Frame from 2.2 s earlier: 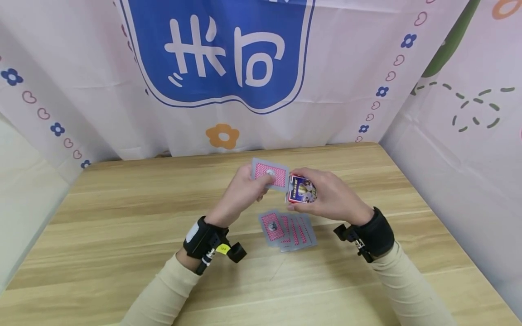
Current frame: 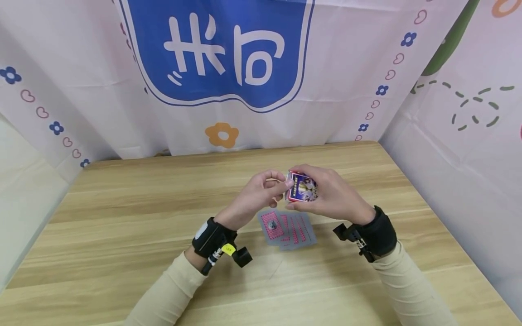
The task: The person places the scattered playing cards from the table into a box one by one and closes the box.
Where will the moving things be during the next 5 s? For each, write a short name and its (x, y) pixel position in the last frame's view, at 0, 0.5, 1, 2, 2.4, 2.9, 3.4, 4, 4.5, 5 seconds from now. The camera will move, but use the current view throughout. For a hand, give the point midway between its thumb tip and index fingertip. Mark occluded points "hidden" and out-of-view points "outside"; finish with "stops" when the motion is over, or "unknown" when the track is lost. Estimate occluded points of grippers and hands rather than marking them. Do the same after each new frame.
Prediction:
pink-backed playing card: (272, 225) (274, 226) (270, 219) (274, 172) (279, 183) (288, 182) hidden hidden hidden hidden
pink-backed playing card: hidden hidden (281, 219) (281, 219) (281, 219) (281, 219) (281, 219) (281, 218) (281, 220) (275, 187)
left hand: (281, 182) (269, 217) (262, 213) (266, 165) (278, 180) (274, 180) (282, 187) (276, 212) (275, 217) (270, 186)

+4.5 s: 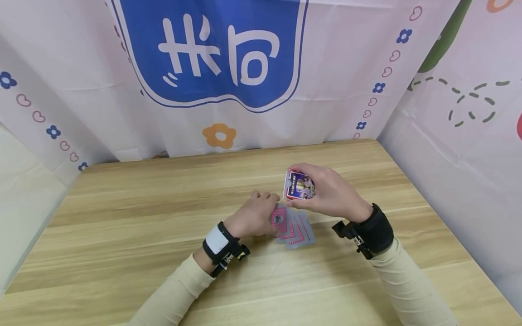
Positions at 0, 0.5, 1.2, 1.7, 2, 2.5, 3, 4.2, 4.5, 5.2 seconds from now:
pink-backed playing card: (279, 220) (272, 187) (268, 170) (277, 178) (277, 186) (286, 181) hidden hidden hidden hidden
pink-backed playing card: hidden (283, 228) (283, 228) (283, 228) (283, 228) (283, 228) (283, 228) (286, 227) (269, 178) (272, 173)
left hand: (273, 217) (267, 186) (257, 161) (269, 171) (276, 181) (272, 182) (277, 185) (280, 217) (263, 171) (264, 164)

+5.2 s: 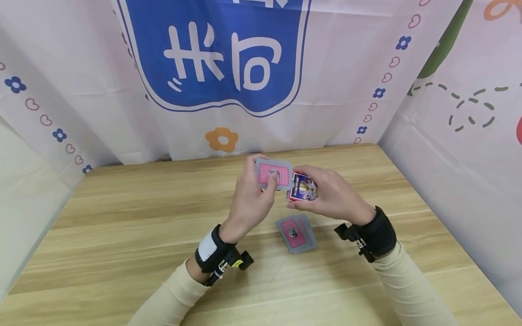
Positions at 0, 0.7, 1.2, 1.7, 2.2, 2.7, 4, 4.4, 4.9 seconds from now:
pink-backed playing card: (274, 175) (284, 182) hidden hidden hidden hidden hidden hidden hidden
pink-backed playing card: (294, 233) (294, 233) (294, 233) (294, 233) (295, 233) (278, 189) (280, 184) (284, 184) (290, 184)
left hand: (266, 166) (269, 172) (281, 187) (283, 206) (290, 226) (273, 186) (274, 176) (268, 178) (277, 183)

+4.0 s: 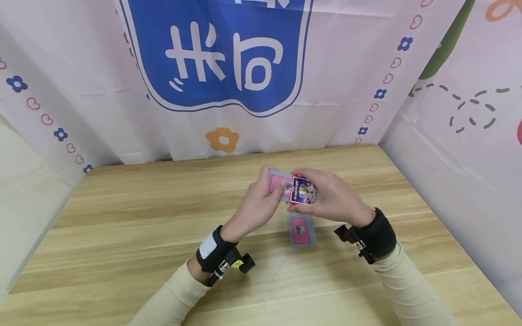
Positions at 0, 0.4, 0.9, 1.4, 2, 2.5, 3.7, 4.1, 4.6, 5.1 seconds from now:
pink-backed playing card: (300, 230) (300, 230) (300, 230) (300, 230) (300, 230) (279, 180) (277, 174) (278, 177) (279, 177) (283, 185)
left hand: (276, 176) (269, 178) (279, 183) (283, 194) (291, 227) (273, 180) (268, 170) (270, 173) (270, 174) (279, 185)
right hand: (283, 193) (285, 190) (286, 188) (287, 187) (286, 189) (287, 188) (288, 187) (289, 185) (290, 184) (283, 192)

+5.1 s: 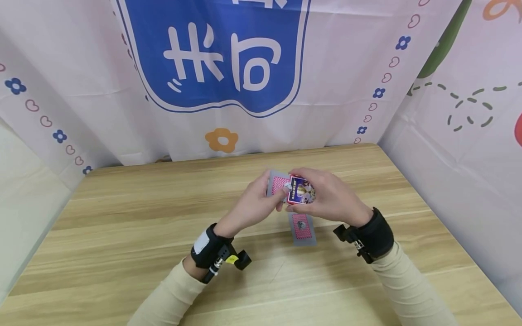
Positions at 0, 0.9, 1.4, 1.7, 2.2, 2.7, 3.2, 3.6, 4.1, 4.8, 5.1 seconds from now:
pink-backed playing card: (301, 225) (301, 225) (301, 225) (302, 225) (301, 227) (297, 232) (297, 223) (295, 226) (268, 167) (280, 181) (281, 188)
left hand: (278, 185) (280, 190) (283, 194) (295, 220) (295, 224) (290, 231) (289, 215) (285, 222) (261, 165) (273, 178) (278, 186)

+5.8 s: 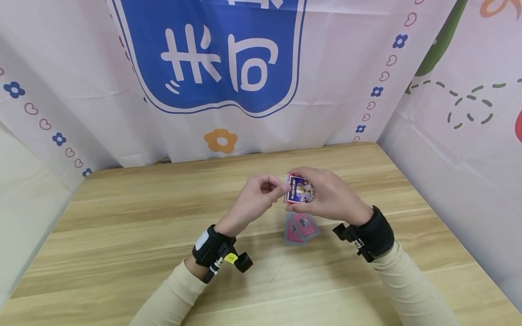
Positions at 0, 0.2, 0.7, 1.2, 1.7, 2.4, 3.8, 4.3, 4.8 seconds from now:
blue and red playing card box: (300, 189) (301, 190) (305, 185) (305, 186) (303, 186) (308, 182) stops
pink-backed playing card: (304, 224) (304, 224) (304, 224) (306, 223) (309, 223) (272, 162) (289, 177) (294, 179) hidden
left hand: (280, 189) (280, 192) (281, 189) (303, 218) (305, 213) (264, 155) (272, 172) (280, 176) (285, 182)
right hand: (281, 192) (281, 192) (285, 188) (285, 186) (284, 188) (288, 183) stops

